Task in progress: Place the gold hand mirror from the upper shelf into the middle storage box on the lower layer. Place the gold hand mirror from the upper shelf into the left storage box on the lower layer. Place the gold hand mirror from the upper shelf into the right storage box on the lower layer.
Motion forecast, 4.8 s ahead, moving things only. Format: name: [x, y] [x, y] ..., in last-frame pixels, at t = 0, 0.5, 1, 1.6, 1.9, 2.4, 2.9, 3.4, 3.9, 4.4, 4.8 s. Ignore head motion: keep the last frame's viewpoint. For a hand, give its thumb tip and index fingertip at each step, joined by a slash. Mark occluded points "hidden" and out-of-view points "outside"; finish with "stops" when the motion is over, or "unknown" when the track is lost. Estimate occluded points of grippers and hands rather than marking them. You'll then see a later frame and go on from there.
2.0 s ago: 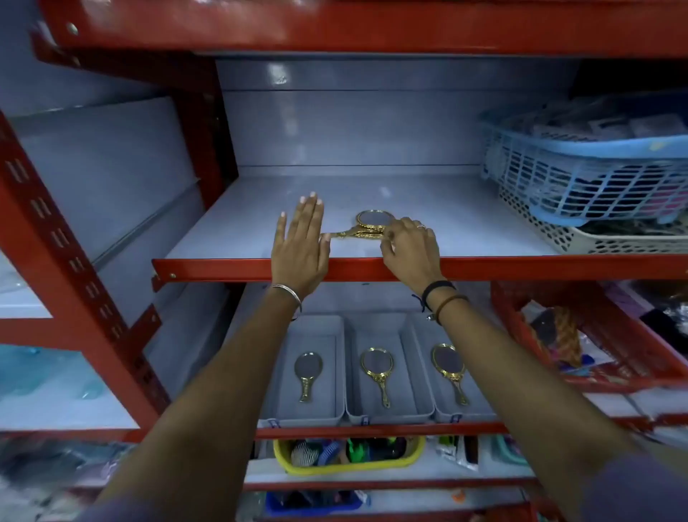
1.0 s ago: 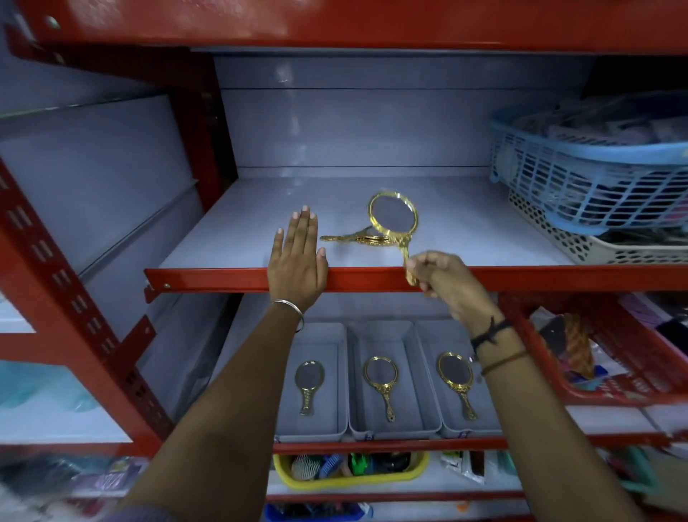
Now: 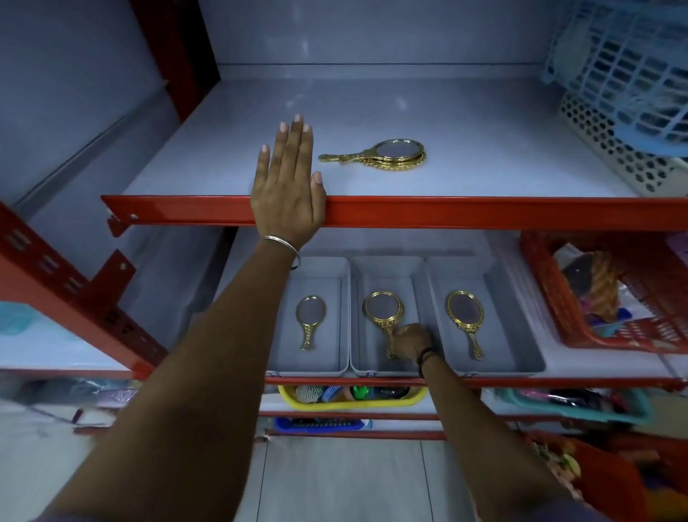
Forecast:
small oval gold hand mirror: [384, 152] [384, 152] [348, 155] [379, 152] [399, 151] [396, 140] [363, 211] [317, 315] stops
ornate oval gold hand mirror: [391, 164] [391, 164] [391, 164] [391, 164] [391, 164] [391, 164] [391, 164] [391, 164] [391, 164] [391, 164] [398, 151]
left hand: [313, 170]/[299, 126] [313, 172]/[299, 128] [299, 159]/[282, 113] [298, 161]/[285, 113] [297, 161]/[283, 115] [300, 160]/[280, 113] [295, 170]/[283, 123] [293, 169]/[280, 122] [294, 169]/[281, 123] stops
right hand: [393, 336]/[399, 348] [387, 289]/[396, 306] [355, 146]/[355, 131] [376, 159]/[392, 145] [399, 170]/[430, 149] [395, 158]/[408, 155] [372, 256]/[367, 251] [313, 338]/[316, 344] [302, 337]/[307, 339] [340, 175]/[349, 192] [350, 169]/[360, 173]

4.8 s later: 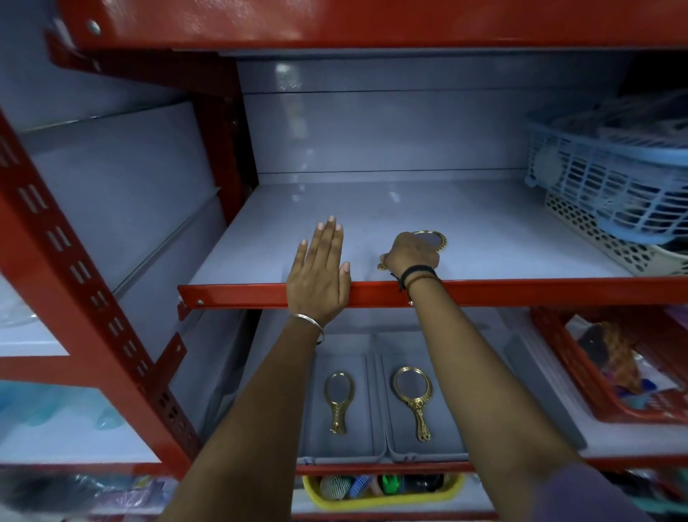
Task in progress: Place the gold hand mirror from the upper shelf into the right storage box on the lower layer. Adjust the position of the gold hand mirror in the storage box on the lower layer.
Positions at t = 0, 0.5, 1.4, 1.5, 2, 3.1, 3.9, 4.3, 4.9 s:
ornate oval gold hand mirror: [426, 243] [395, 238] [472, 259] [487, 293] [507, 386] [502, 394] [495, 386] stops
left hand: [342, 263]/[333, 228] [342, 264]/[331, 228] [401, 272]/[388, 235] [407, 277]/[394, 239] [405, 275]/[388, 240] [447, 315]/[434, 274] [516, 416]/[477, 384] [501, 400]/[477, 393] [500, 395]/[484, 387]
right hand: [384, 257]/[394, 261] [402, 255]/[405, 247] [471, 305]/[482, 306] [488, 339]/[499, 341] [518, 416]/[530, 422] [510, 394]/[515, 403] [513, 395]/[508, 391] [509, 395]/[497, 385] [512, 396]/[499, 389]

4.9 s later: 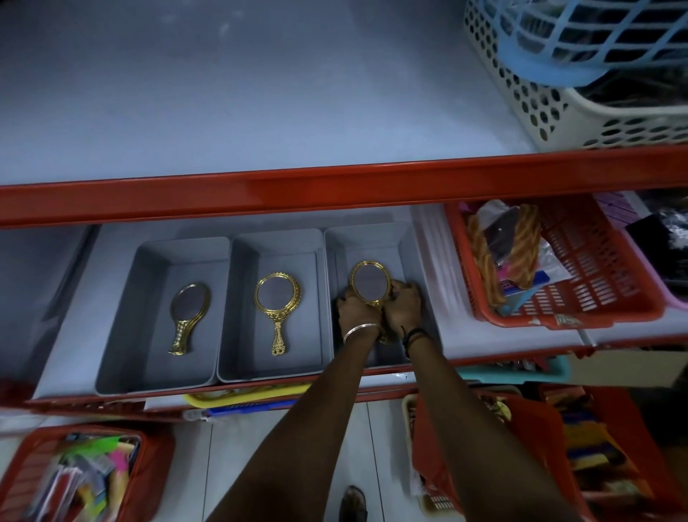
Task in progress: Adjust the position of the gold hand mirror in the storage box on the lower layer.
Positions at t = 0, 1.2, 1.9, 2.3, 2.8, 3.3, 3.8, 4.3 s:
left hand: [369, 301]/[358, 292] [316, 284]/[321, 273] [259, 322]/[264, 327] [261, 323]/[269, 328] [239, 310]/[245, 305] [150, 331]/[161, 331] [156, 336]/[170, 337] [163, 337]/[175, 339]
right hand: [388, 299]/[378, 291] [393, 287]/[387, 284] [281, 327]/[279, 336] [285, 327]/[277, 335] [281, 315]/[277, 320] [189, 336]/[171, 349] [186, 335]/[177, 348] [190, 337]/[186, 347]

